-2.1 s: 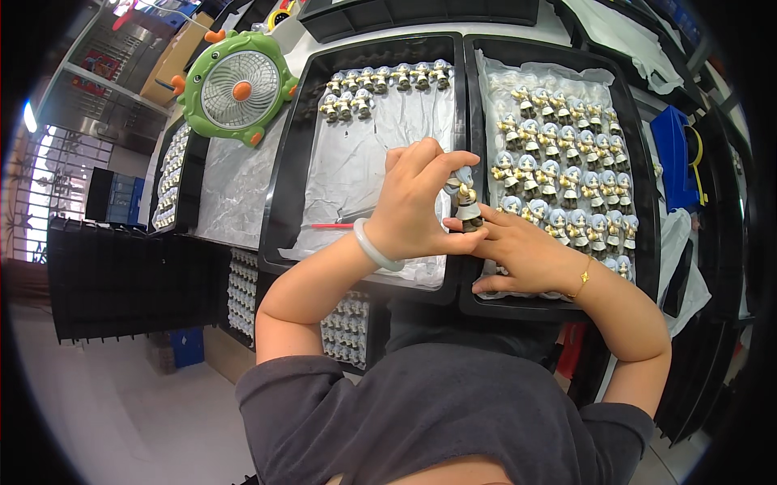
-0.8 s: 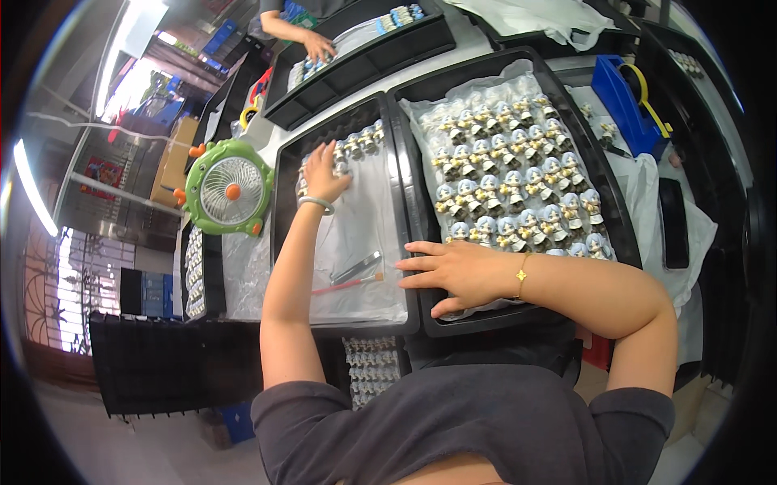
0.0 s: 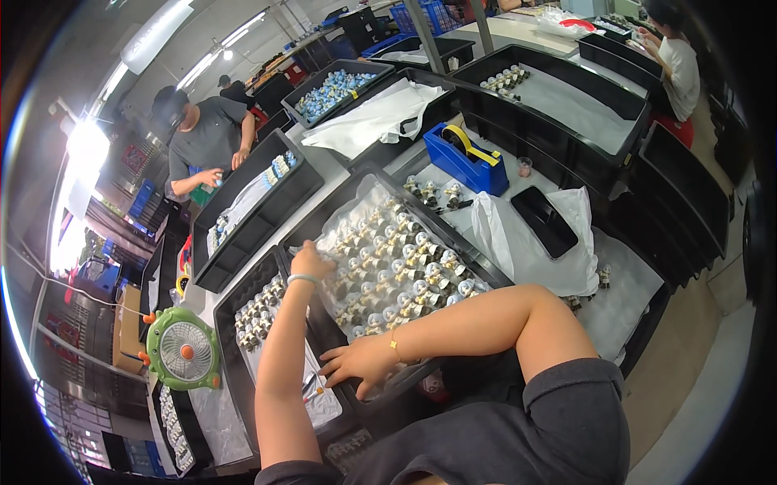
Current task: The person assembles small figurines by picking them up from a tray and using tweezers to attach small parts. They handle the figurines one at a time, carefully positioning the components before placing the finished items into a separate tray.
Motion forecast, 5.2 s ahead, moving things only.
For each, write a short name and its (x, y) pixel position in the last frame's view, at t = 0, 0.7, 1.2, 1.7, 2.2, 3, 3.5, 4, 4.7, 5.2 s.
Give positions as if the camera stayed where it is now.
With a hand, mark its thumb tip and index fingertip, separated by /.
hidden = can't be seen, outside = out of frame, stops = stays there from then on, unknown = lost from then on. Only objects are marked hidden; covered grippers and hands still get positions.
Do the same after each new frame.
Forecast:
blue-haired figurine in white dress: (325, 256) (294, 345) (315, 353) (319, 354) (294, 338) (275, 308) hidden hidden (263, 319) (263, 319)
blue-haired figurine in white dress: (337, 250) (337, 250) (337, 250) (337, 250) (337, 250) (337, 250) (340, 245) (296, 272) (274, 359) (310, 358)
left hand: (329, 263)/(311, 245) (313, 375)/(283, 316) (330, 374)/(300, 332) (332, 370)/(304, 336) (280, 348)/(290, 325) (279, 318)/(266, 294) (343, 244)/(336, 240) (288, 273)/(293, 260) (300, 387)/(275, 329) (339, 376)/(309, 337)
right hand: (364, 397)/(327, 386) (374, 392)/(336, 384) (377, 390)/(346, 382) (375, 392)/(357, 380) (373, 392)/(337, 382) (370, 395)/(336, 385) (368, 396)/(329, 385) (368, 396)/(329, 387) (375, 391)/(336, 384) (378, 389)/(345, 376)

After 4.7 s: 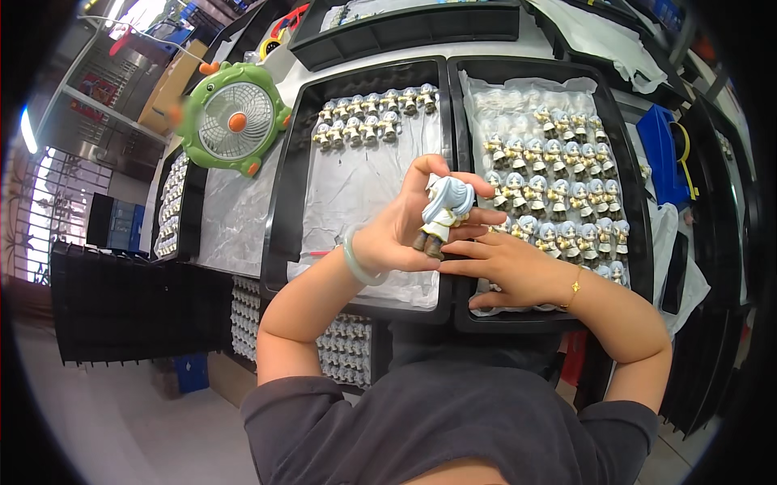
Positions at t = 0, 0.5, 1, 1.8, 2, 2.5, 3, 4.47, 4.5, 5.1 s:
blue-haired figurine in white dress: (442, 212) (467, 231) (469, 243) (410, 118) (405, 126) hidden hidden (411, 123) stops
blue-haired figurine in white dress: (544, 119) (544, 119) (544, 119) (544, 119) (544, 119) (544, 119) (534, 105) (483, 236) (483, 237) (402, 117)
left hand: (437, 269)/(452, 162) (475, 273)/(474, 199) (476, 279)/(467, 212) (407, 139)/(407, 104) (400, 144)/(404, 108) (531, 117)/(531, 91) (527, 92)/(531, 82) (489, 265)/(489, 205) (488, 266)/(488, 206) (384, 120)/(402, 103)
right hand: (479, 304)/(447, 269) (481, 303)/(456, 263) (482, 302)/(468, 274) (470, 299)/(439, 264) (469, 299)/(438, 265) (460, 303)/(426, 263) (462, 302)/(427, 263) (483, 306)/(455, 273) (484, 307)/(455, 272) (477, 302)/(447, 267)

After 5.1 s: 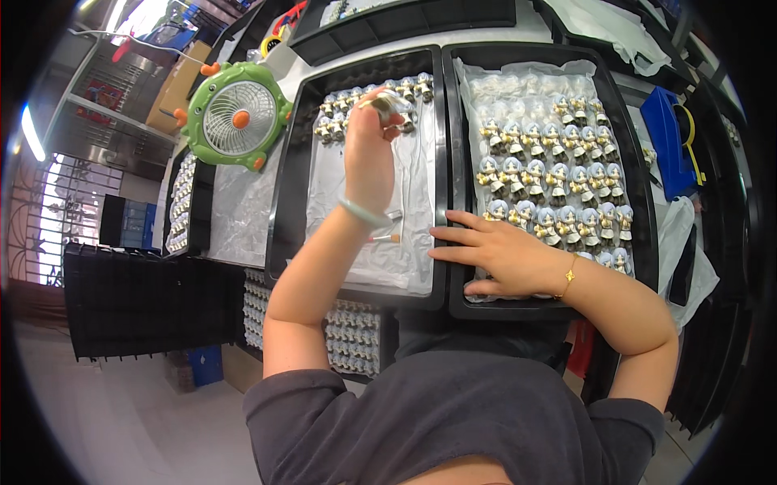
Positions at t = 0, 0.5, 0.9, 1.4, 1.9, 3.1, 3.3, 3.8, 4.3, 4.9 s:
blue-haired figurine in white dress: (387, 107) (423, 110) stops
blue-haired figurine in white dress: (562, 109) (562, 109) (562, 109) (551, 89) (426, 176) (404, 155) (316, 125) (321, 145) (321, 154) (321, 154)
left hand: (369, 111)/(390, 94) (425, 129)/(426, 97) (506, 80)/(508, 66) (547, 79)/(538, 72) (437, 225)/(421, 132) (416, 179)/(417, 142) (335, 150)/(327, 115) (326, 167)/(327, 140) (464, 113)/(476, 84) (547, 100)/(553, 87)
right hand: (472, 288)/(440, 253) (470, 285)/(438, 251) (468, 288)/(437, 251) (461, 287)/(431, 250) (471, 288)/(438, 252) (475, 285)/(443, 248) (474, 285)/(439, 249) (474, 284)/(441, 248) (466, 287)/(436, 249) (457, 287)/(424, 249)

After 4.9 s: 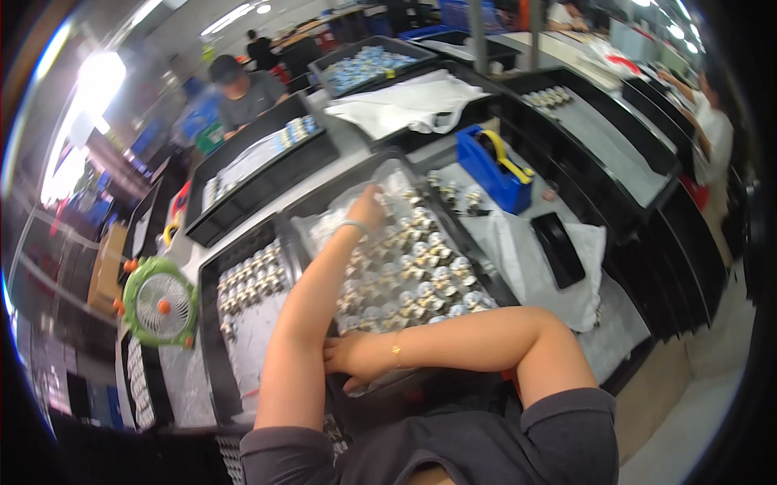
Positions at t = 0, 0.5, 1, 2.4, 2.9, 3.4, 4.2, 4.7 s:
blue-haired figurine in white dress: (387, 210) (383, 212) (347, 215) (221, 312) (227, 294) (244, 327) (276, 335) (269, 333)
slim black and metal blade tool: (285, 365) (285, 365) (285, 365) (285, 365) hidden hidden (313, 308) (305, 317)
left hand: (375, 210)/(376, 196) (374, 207)/(367, 202) (341, 210)/(348, 198) (215, 329)/(230, 280) (213, 295)/(234, 277) (211, 306)/(255, 311) (239, 317)/(301, 322) (230, 319)/(292, 321)
right hand: (350, 391)/(311, 374) (358, 387)/(318, 369) (357, 387)/(319, 369) (356, 382)/(322, 368) (289, 360)/(289, 355) (264, 316)/(256, 308) (329, 319)/(303, 300) (328, 317)/(302, 303)

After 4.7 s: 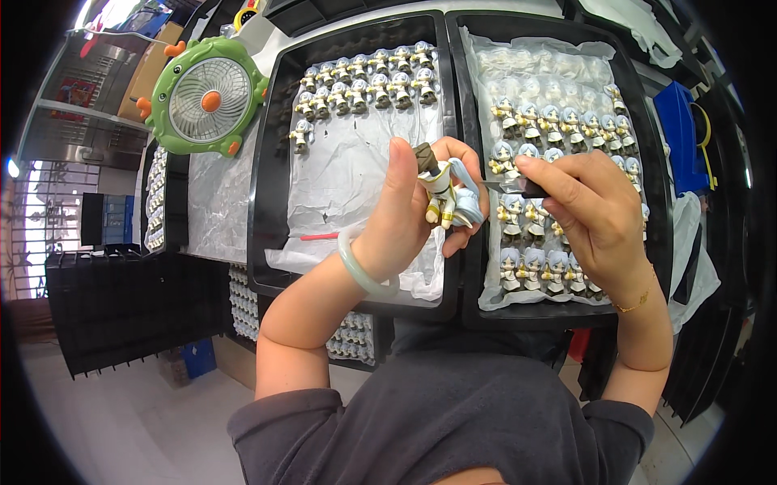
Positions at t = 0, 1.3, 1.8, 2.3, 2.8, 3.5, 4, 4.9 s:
blue-haired figurine in white dress: (444, 189) (454, 192) (455, 194) (457, 196) (459, 197) (453, 191) (457, 197) (480, 216)
slim black and metal blade tool: (516, 186) (512, 191) (513, 193) (509, 200) (506, 200) (518, 188) (512, 200) (519, 216)
left hand: (367, 133)/(477, 177) (396, 128)/(482, 182) (397, 138)/(480, 183) (406, 141)/(484, 190) (411, 142)/(482, 188) (392, 134)/(473, 183) (403, 140)/(481, 188) (483, 195)/(499, 205)
right hand: (544, 202)/(528, 164) (541, 201)/(523, 171) (536, 210)/(524, 177) (533, 210)/(519, 182) (539, 211)/(516, 183) (551, 208)/(530, 170) (536, 213)/(520, 185) (519, 225)/(529, 213)

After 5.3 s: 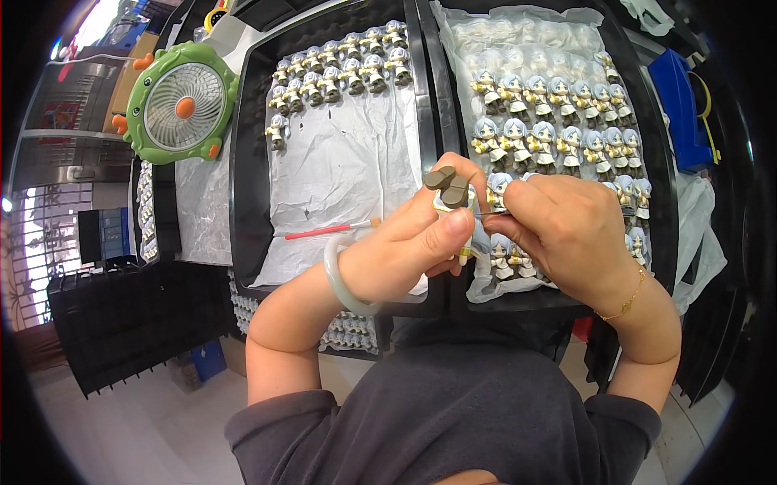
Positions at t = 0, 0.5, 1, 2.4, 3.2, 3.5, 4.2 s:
blue-haired figurine in white dress: (459, 211) (457, 208) (462, 210) (461, 210) (454, 195) (426, 179) hidden
slim black and metal blade tool: (498, 213) (491, 214) (484, 215) (481, 217) (503, 177) (480, 156) hidden
left hand: (475, 207)/(484, 201) (472, 206)/(482, 194) (479, 209)/(480, 192) (472, 205)/(474, 195) (454, 211)/(438, 169) (435, 189)/(416, 142) (475, 229)/(480, 174)
right hand: (498, 227)/(528, 215) (500, 223)/(526, 218) (502, 224)/(515, 217) (507, 225)/(507, 219) (482, 219)/(493, 185) (476, 195)/(484, 170) unknown

